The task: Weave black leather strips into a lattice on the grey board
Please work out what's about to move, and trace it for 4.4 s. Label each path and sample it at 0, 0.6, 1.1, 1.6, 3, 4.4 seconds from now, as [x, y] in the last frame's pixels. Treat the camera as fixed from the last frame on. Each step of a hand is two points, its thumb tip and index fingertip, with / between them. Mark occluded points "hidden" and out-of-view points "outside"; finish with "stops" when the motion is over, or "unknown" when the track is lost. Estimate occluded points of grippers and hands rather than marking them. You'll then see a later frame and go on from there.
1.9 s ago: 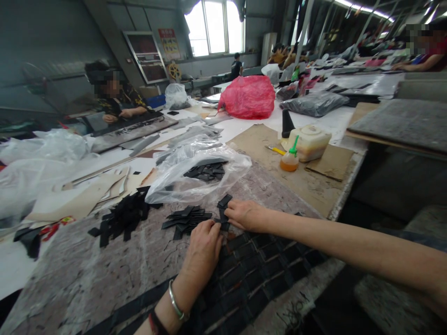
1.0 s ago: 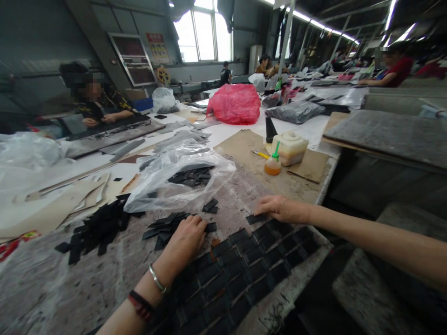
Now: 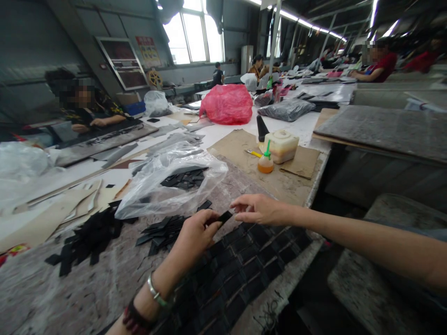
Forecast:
black leather strip: [223, 218] [248, 223] stops
black leather strip: [205, 206] [205, 206] [205, 206] [203, 207] [255, 192] [274, 209]
left hand: [218, 222]/[221, 220] [243, 233]/[247, 233] [244, 234]/[246, 234] [221, 255]/[226, 253] [211, 246]/[216, 238] [215, 256]/[217, 245]
right hand: [237, 218]/[232, 213] [260, 203]/[270, 213] [261, 206]/[270, 208] [216, 211]/[210, 207] [255, 196]/[257, 196] [281, 211]/[271, 210]

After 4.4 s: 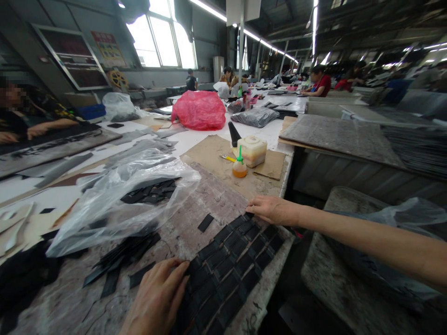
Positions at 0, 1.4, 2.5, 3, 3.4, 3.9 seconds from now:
black leather strip: [205, 222] [205, 222] [167, 240] outside hidden hidden
left hand: [188, 279]/[191, 264] [173, 303]/[181, 285] outside unknown
right hand: [255, 214]/[246, 215] [214, 245]/[212, 243] [173, 246]/[175, 246] outside unknown

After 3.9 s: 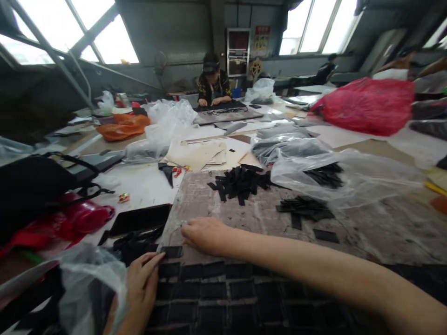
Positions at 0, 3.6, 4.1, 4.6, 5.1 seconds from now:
black leather strip: hidden hidden hidden [296, 222] [231, 246]
left hand: [156, 267]/[165, 255] [222, 252]/[226, 243] [313, 223]/[307, 210] [275, 227]/[280, 231] [190, 291]/[195, 271]

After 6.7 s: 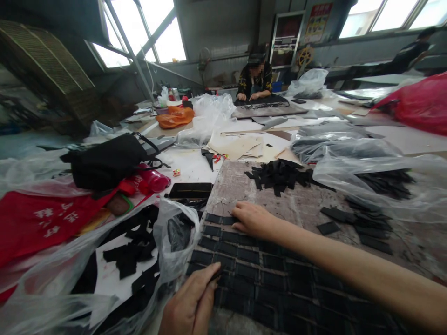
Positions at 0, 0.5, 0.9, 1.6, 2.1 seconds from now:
right hand: [235, 227]/[235, 219] [229, 225]/[229, 218] [222, 223]/[220, 219] [250, 224]/[248, 218] [252, 226]/[251, 225]

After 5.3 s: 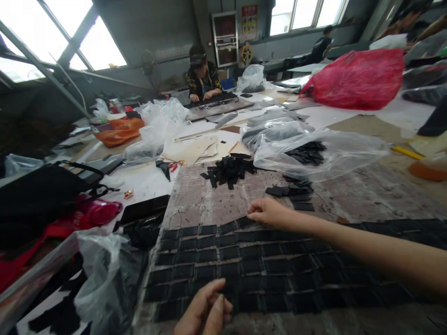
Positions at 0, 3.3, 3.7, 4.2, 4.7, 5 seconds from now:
black leather strip: hidden [269, 209] [272, 206] [276, 201] stops
right hand: [251, 217]/[251, 220] [275, 214]/[270, 212] [259, 221]/[256, 216] [253, 227]/[251, 221] [251, 227]/[250, 225] [275, 200]/[273, 195]

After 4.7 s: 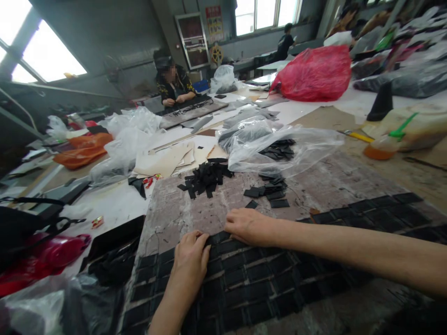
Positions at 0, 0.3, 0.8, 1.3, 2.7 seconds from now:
black leather strip: [251, 205] [251, 205] [254, 203] [249, 225] [263, 222]
black leather strip: [251, 194] [251, 193] [264, 186] [258, 199] [262, 210]
left hand: [205, 245]/[210, 236] [214, 239]/[216, 229] [250, 211]/[250, 209] [245, 231]/[245, 226] [256, 227]/[257, 219]
right hand: [232, 235]/[231, 233] [253, 202]/[251, 197] [271, 187]/[265, 187] [264, 200]/[260, 201] [267, 213]/[262, 206]

